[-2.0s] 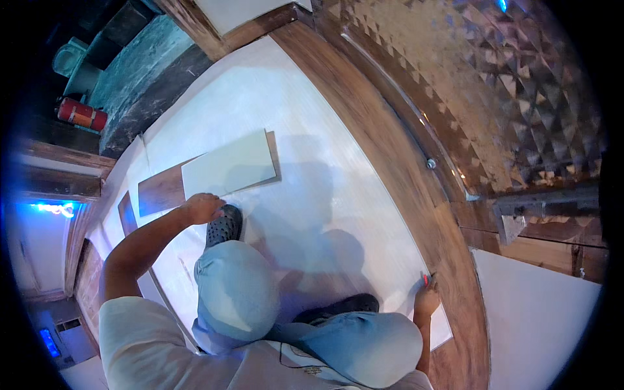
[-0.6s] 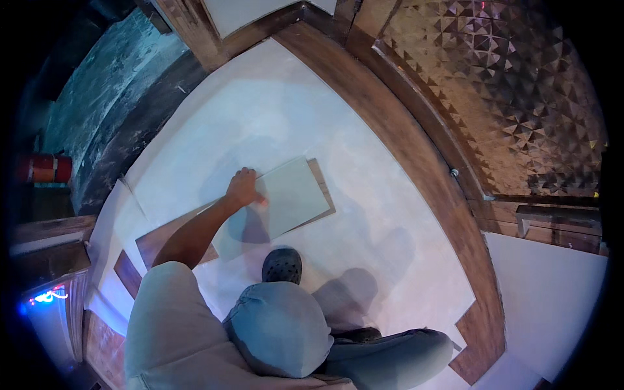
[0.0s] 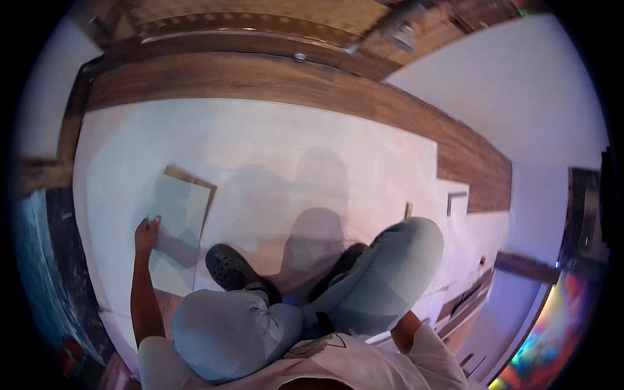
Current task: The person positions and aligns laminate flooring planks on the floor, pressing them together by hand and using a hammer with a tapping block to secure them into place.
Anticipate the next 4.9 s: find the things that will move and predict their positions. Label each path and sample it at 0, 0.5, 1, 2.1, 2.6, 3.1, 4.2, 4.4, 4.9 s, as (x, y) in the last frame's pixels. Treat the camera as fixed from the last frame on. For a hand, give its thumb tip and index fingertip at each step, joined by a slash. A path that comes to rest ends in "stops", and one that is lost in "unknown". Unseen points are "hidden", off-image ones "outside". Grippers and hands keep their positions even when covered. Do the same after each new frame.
left hand: (158, 217)/(148, 222) (148, 205)/(137, 212) (272, 122)/(268, 105) (293, 122)/(284, 107) (296, 125)/(287, 109) (284, 123)/(281, 105) (279, 117)/(278, 102) (282, 120)/(278, 102) (256, 171)/(265, 148)
right hand: (364, 264)/(364, 263) (358, 290)/(358, 288) (399, 232)/(399, 224) (376, 114)/(365, 102) (375, 118)/(365, 103) (412, 114)/(416, 110) (367, 231)/(374, 220) (357, 267)/(364, 259) (356, 268)/(357, 265)

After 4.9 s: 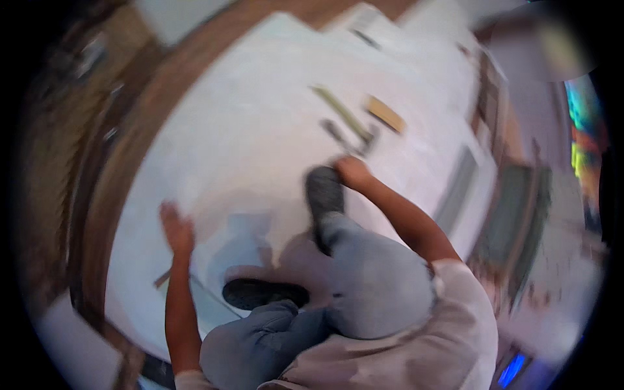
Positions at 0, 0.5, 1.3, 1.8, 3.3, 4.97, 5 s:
long wood-grain laminate plank with gray underside: (455, 195) (455, 195) (439, 223) (441, 213) (448, 146) (164, 186) (166, 181)
left hand: (191, 217)/(174, 202) (203, 240)/(191, 222) (219, 259)/(203, 243) (212, 261)/(194, 242) (263, 221)/(256, 212) (181, 249)/(176, 237) (180, 249)/(175, 237)
right hand: (340, 173)/(339, 168) (382, 226)/(384, 226) (418, 251)/(422, 260) (403, 248)/(416, 256) (469, 228)/(475, 238) (317, 151)/(328, 153) (317, 148)/(327, 150)

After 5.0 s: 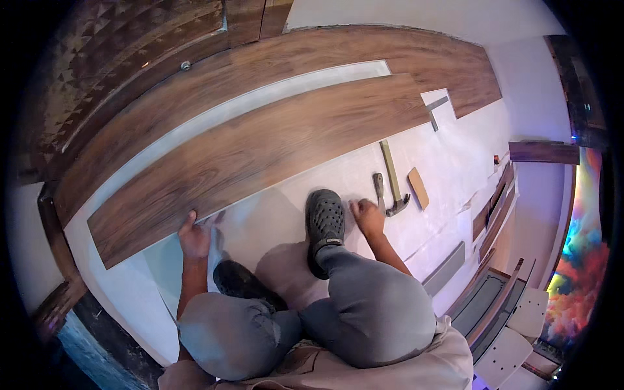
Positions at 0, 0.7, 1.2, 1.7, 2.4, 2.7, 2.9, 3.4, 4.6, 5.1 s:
long wood-grain laminate plank with gray underside: (258, 151) (266, 175) (271, 173) (283, 159) (276, 118) (276, 117) (277, 116) (282, 113) (240, 138) (262, 128)
left hand: (190, 214)/(189, 200) (197, 229)/(193, 217) (200, 227)/(198, 216) (198, 225)/(195, 213) (194, 186)/(193, 176) (195, 186)/(194, 176) (195, 187)/(193, 178) (193, 185)/(191, 175) (143, 223)/(144, 216) (138, 225)/(144, 221)
right hand: (358, 195)/(363, 201) (334, 70)/(335, 71) (386, 44)/(382, 45) (379, 147)/(374, 153) (365, 103)/(360, 106) (363, 104)/(359, 107) (361, 107)/(357, 110) (361, 105)/(357, 111) (355, 110)/(348, 116) (347, 109)/(340, 121)

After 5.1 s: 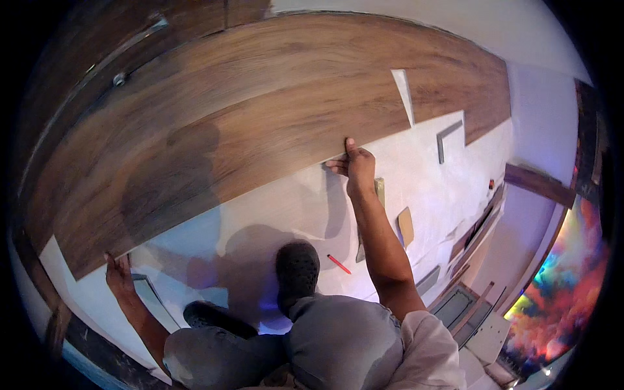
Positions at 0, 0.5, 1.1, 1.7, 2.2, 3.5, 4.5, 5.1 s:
long wood-grain laminate plank with gray underside: (234, 151) (253, 145) (231, 151) (206, 172) (304, 125) stops
left hand: (104, 255)/(110, 247) (112, 247)/(119, 239) (120, 239)/(133, 248) (123, 216)/(117, 218) (145, 181)/(121, 161) (316, 110)/(327, 80) (316, 114)/(327, 90) (350, 95)/(366, 80)
right hand: (348, 136)/(337, 147) (366, 132)/(353, 142) (360, 130)/(356, 148) (340, 113)/(348, 109) (298, 112)/(307, 84) (370, 104)/(390, 94) (397, 138)/(409, 136) (390, 133)/(404, 137)

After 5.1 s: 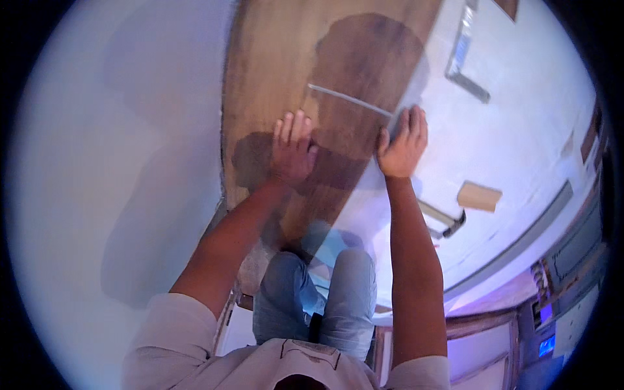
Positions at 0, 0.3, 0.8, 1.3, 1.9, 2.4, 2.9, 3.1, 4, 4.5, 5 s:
long wood-grain laminate plank with gray underside: (314, 185) (314, 185) (314, 185) (314, 185) (319, 195) (317, 197) (327, 201) (326, 202) (315, 200) stops
left hand: (314, 147)/(307, 119) (315, 151)/(308, 123) (323, 148)/(316, 120) (318, 133)/(310, 109) (317, 160)/(308, 137) (314, 161)/(306, 135) (307, 183)/(299, 166) (308, 187)/(299, 178) (293, 178)/(282, 163) stops
right hand: (384, 128)/(406, 110) (384, 131)/(407, 113) (389, 127)/(411, 109) (373, 176)/(388, 165) (312, 241)/(328, 238) (320, 238)/(319, 241) (332, 253)/(327, 253) (334, 254)/(328, 255) (323, 242)/(318, 245) stops

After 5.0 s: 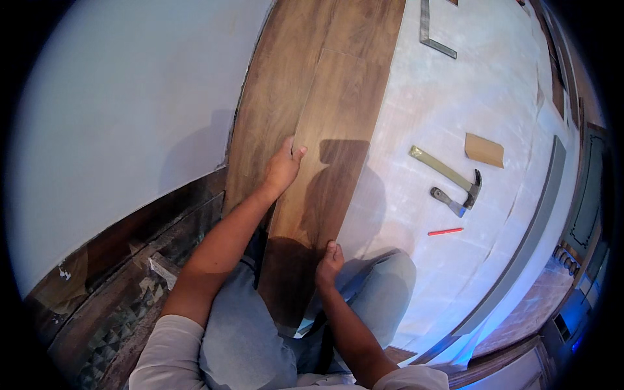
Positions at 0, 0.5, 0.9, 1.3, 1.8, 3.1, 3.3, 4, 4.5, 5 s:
left hand: (305, 148)/(293, 138) (303, 147)/(291, 136) (302, 147)/(292, 138) (302, 145)/(291, 137) (303, 146)/(292, 137) (308, 145)/(290, 147) (308, 146)/(290, 146) (308, 143)/(290, 136) (346, 220)/(345, 218) (333, 235)/(336, 232)
right hand: (333, 242)/(325, 251) (332, 244)/(324, 252) (332, 244)/(324, 255) (330, 246)/(322, 255) (332, 245)/(325, 254) (333, 234)/(329, 241) (332, 235)/(328, 239) (317, 236)/(331, 242) (315, 235)/(328, 240) (331, 240)/(337, 242)

